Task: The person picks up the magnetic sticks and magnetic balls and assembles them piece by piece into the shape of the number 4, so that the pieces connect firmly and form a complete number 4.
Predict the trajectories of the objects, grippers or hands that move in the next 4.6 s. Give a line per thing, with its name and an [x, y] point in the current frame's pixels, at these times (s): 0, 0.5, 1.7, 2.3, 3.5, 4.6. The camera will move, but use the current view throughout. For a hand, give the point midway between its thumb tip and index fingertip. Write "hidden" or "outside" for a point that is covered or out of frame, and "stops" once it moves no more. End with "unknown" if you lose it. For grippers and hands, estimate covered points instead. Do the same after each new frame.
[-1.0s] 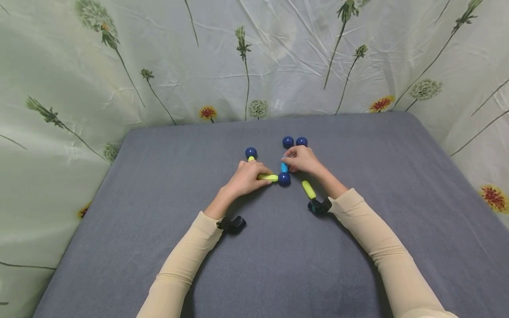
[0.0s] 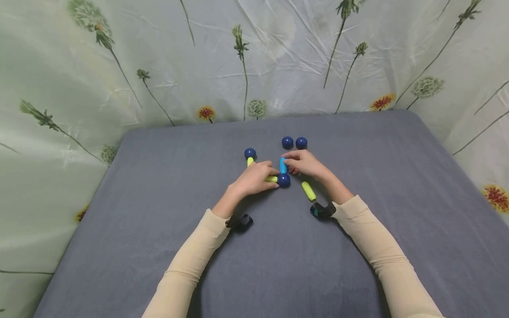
dark blue magnetic ball: [301, 143] [301, 143] [301, 143] [303, 146] [298, 152] [289, 156]
right hand: [281, 158] [282, 158] [303, 138] [299, 144] [294, 149] [286, 153]

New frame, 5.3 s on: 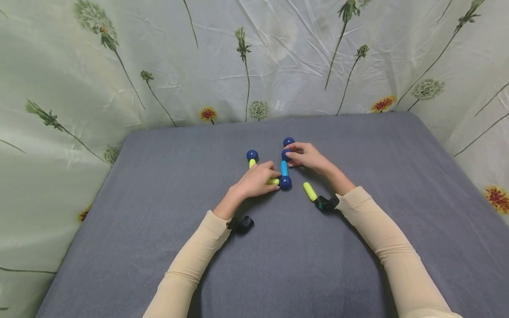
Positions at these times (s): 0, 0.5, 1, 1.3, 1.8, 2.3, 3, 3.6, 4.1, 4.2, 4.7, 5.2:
yellow-green magnetic stick: [310, 192] [310, 192] [310, 192] [310, 192] [310, 192] [310, 192] [310, 192] [310, 192] [307, 193] [304, 196] [290, 200] [287, 198]
right hand: [284, 152] [282, 152] [282, 153] [282, 154] [288, 153] [300, 167] [308, 183] [308, 192] [305, 194] [301, 195] [288, 200] [285, 198]

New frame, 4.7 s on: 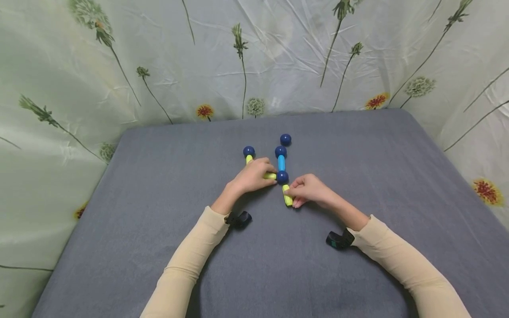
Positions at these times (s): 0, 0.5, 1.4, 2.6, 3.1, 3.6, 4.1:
right hand: [286, 195] [282, 194] [284, 195] [297, 163] [293, 147] [291, 139] [284, 136]

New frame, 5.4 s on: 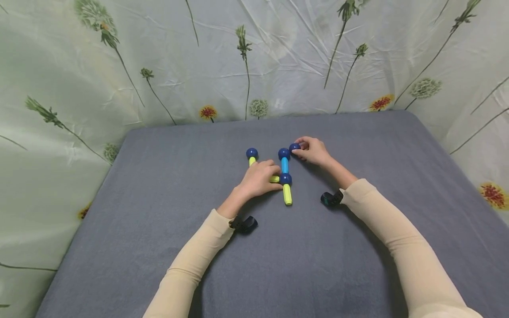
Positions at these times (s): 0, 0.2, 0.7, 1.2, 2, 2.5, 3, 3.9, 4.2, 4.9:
dark blue magnetic ball: [295, 149] [296, 151] [302, 157] [303, 165] [306, 177] [305, 188] [304, 198] [296, 208] [294, 207] [291, 207]
right hand: [293, 147] [295, 150] [300, 156] [302, 165] [304, 178] [304, 189] [302, 198] [294, 208] [291, 207] [289, 207]

